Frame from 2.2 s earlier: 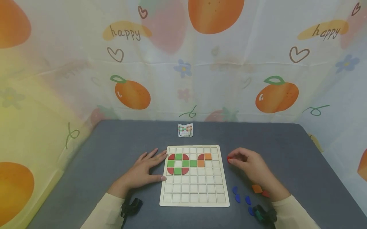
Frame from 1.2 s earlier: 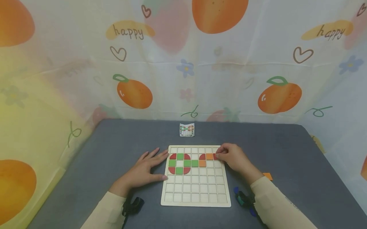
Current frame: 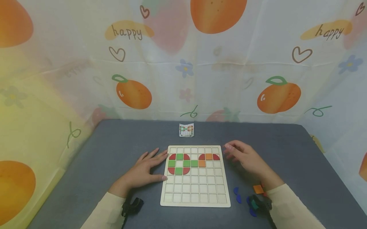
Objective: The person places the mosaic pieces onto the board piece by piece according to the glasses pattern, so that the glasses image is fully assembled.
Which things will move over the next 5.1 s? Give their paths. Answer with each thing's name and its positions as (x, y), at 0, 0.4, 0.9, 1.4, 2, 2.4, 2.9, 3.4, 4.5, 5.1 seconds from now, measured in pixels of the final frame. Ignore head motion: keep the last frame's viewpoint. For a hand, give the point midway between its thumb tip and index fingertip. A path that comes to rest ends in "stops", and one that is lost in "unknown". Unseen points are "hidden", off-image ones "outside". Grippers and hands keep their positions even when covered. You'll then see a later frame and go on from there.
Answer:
orange square tile: (267, 176) (267, 176) (267, 176) (267, 176) (268, 175) (266, 172) (258, 170) (242, 171) (217, 163) (217, 164)
right hand: (221, 147) (238, 150) (259, 157) (261, 172) (260, 174) (260, 170) (252, 167) (235, 168) (214, 160) (219, 154)

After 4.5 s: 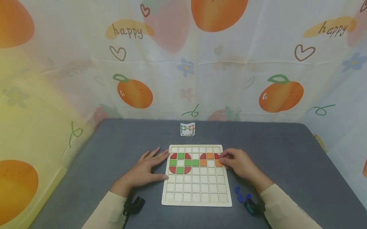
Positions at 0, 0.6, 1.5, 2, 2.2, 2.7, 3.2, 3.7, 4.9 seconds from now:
red quarter-circle tile: (266, 183) (266, 183) (266, 183) (266, 183) (266, 183) (266, 183) (266, 181) (265, 171) (223, 167)
right hand: (215, 159) (220, 154) (258, 166) (255, 180) (256, 182) (258, 181) (259, 181) (256, 173) (220, 166)

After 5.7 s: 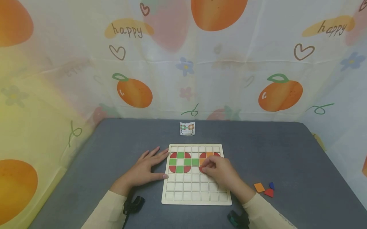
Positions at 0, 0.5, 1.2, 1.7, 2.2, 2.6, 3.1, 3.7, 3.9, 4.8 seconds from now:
orange square tile: (259, 187) (259, 187) (259, 187) (259, 187) (259, 187) (259, 187) (259, 187) (258, 187) (259, 186) (252, 175)
right hand: (199, 168) (199, 168) (200, 168) (206, 154) (226, 146) (243, 152) (255, 160) (251, 182) (252, 185) (247, 174)

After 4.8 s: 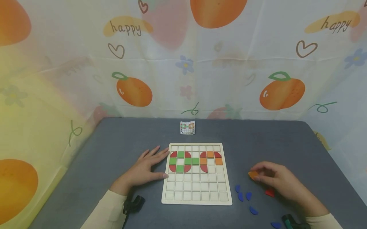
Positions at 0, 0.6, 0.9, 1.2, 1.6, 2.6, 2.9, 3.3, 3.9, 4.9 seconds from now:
orange square tile: (253, 175) (243, 173) (237, 170) (227, 169) (219, 168) (211, 169) stops
right hand: (248, 174) (240, 171) (234, 170) (225, 168) (215, 168) (209, 166) (214, 160) (233, 153) (260, 163) (261, 187)

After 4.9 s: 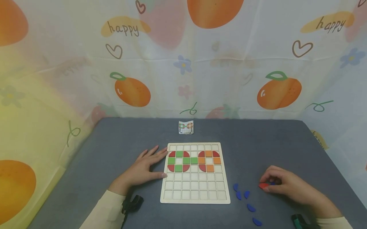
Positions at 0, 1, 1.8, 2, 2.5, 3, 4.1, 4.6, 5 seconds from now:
red quarter-circle tile: (264, 186) (256, 171) (240, 168) (233, 168) (221, 168) (219, 168) stops
right hand: (258, 185) (249, 172) (236, 166) (229, 165) (216, 165) (216, 162) (226, 170) (231, 180) (230, 186)

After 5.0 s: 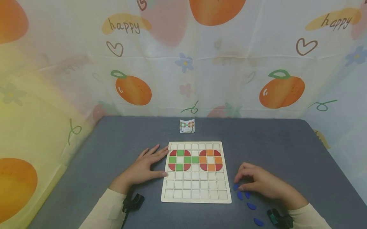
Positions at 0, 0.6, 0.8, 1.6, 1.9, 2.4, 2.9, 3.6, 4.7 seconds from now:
blue semicircle tile: (236, 186) (235, 185) (237, 183) (226, 176) (218, 178) (191, 180) (173, 178) (172, 173) (173, 173)
right hand: (232, 185) (229, 184) (230, 183) (223, 174) (213, 175) (188, 177) (170, 175) (168, 174) (166, 171)

